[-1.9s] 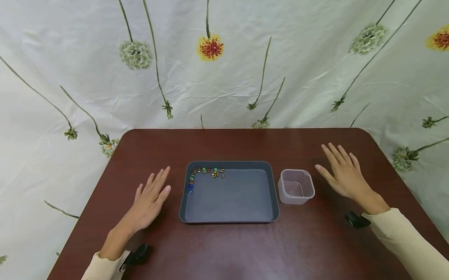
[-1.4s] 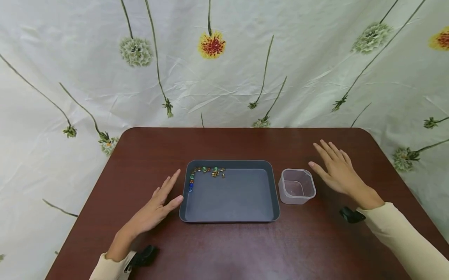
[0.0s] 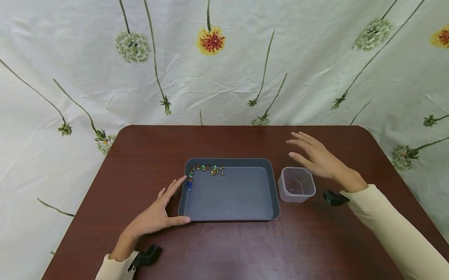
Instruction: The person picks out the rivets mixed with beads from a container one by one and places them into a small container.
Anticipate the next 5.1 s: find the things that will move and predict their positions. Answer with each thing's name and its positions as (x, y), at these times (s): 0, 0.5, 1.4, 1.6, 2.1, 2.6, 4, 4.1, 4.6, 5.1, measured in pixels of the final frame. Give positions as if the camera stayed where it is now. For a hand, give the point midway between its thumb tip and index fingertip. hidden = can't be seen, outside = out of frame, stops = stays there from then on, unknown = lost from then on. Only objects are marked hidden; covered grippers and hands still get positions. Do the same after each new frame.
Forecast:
right hand: (279, 149) (264, 152) (240, 158) (236, 158) (223, 165) (215, 170) stops

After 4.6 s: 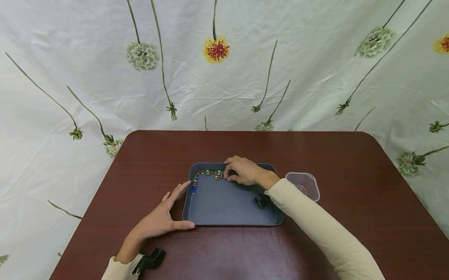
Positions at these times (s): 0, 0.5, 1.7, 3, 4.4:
small brass rivet: (227, 179) (227, 177) (248, 161) (281, 166) (302, 181)
right hand: (217, 179) (217, 177) (238, 163) (272, 169) (293, 183)

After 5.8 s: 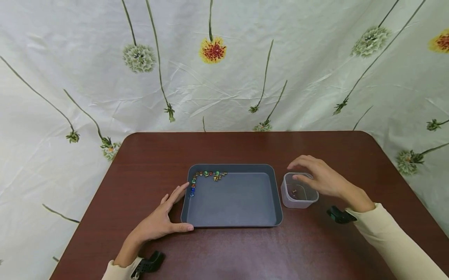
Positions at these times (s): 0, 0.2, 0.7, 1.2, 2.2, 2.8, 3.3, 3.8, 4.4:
right hand: (282, 174) (277, 171) (263, 171) (249, 170) (220, 177) (211, 176) (208, 175) (205, 177) (204, 177)

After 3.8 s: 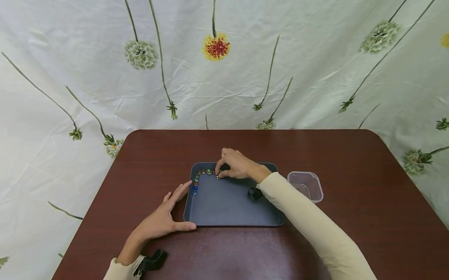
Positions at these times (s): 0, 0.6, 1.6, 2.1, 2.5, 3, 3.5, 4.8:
small brass rivet: (217, 177) (218, 177) (217, 178) (217, 177) (218, 177) (218, 172) (221, 168) (225, 170)
right hand: (208, 176) (207, 176) (207, 177) (207, 177) (207, 175) (208, 172) (211, 168) (216, 171)

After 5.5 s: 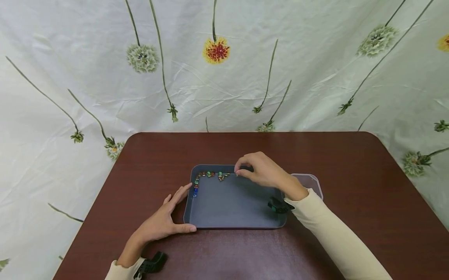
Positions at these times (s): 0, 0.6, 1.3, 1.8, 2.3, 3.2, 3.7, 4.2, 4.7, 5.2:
small brass rivet: (237, 173) (251, 173) (270, 170) (282, 172) (292, 176) (302, 181) (302, 184) (294, 187) stops
right hand: (227, 174) (241, 173) (260, 171) (272, 172) (283, 177) (293, 182) (293, 184) (296, 182) (299, 178) (301, 180)

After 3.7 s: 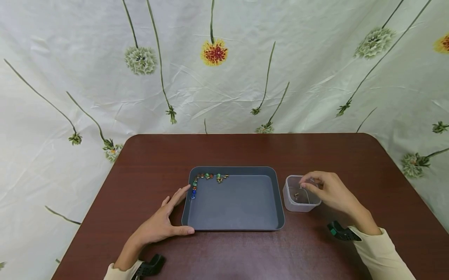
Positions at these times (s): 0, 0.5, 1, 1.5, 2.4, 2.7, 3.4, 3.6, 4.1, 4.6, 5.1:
small brass rivet: (301, 185) (293, 188) stops
left hand: (183, 206) (183, 206) (183, 206) (183, 206) (180, 186) (186, 179) (199, 176) (200, 177) stops
right hand: (291, 186) (294, 183) (298, 180) stops

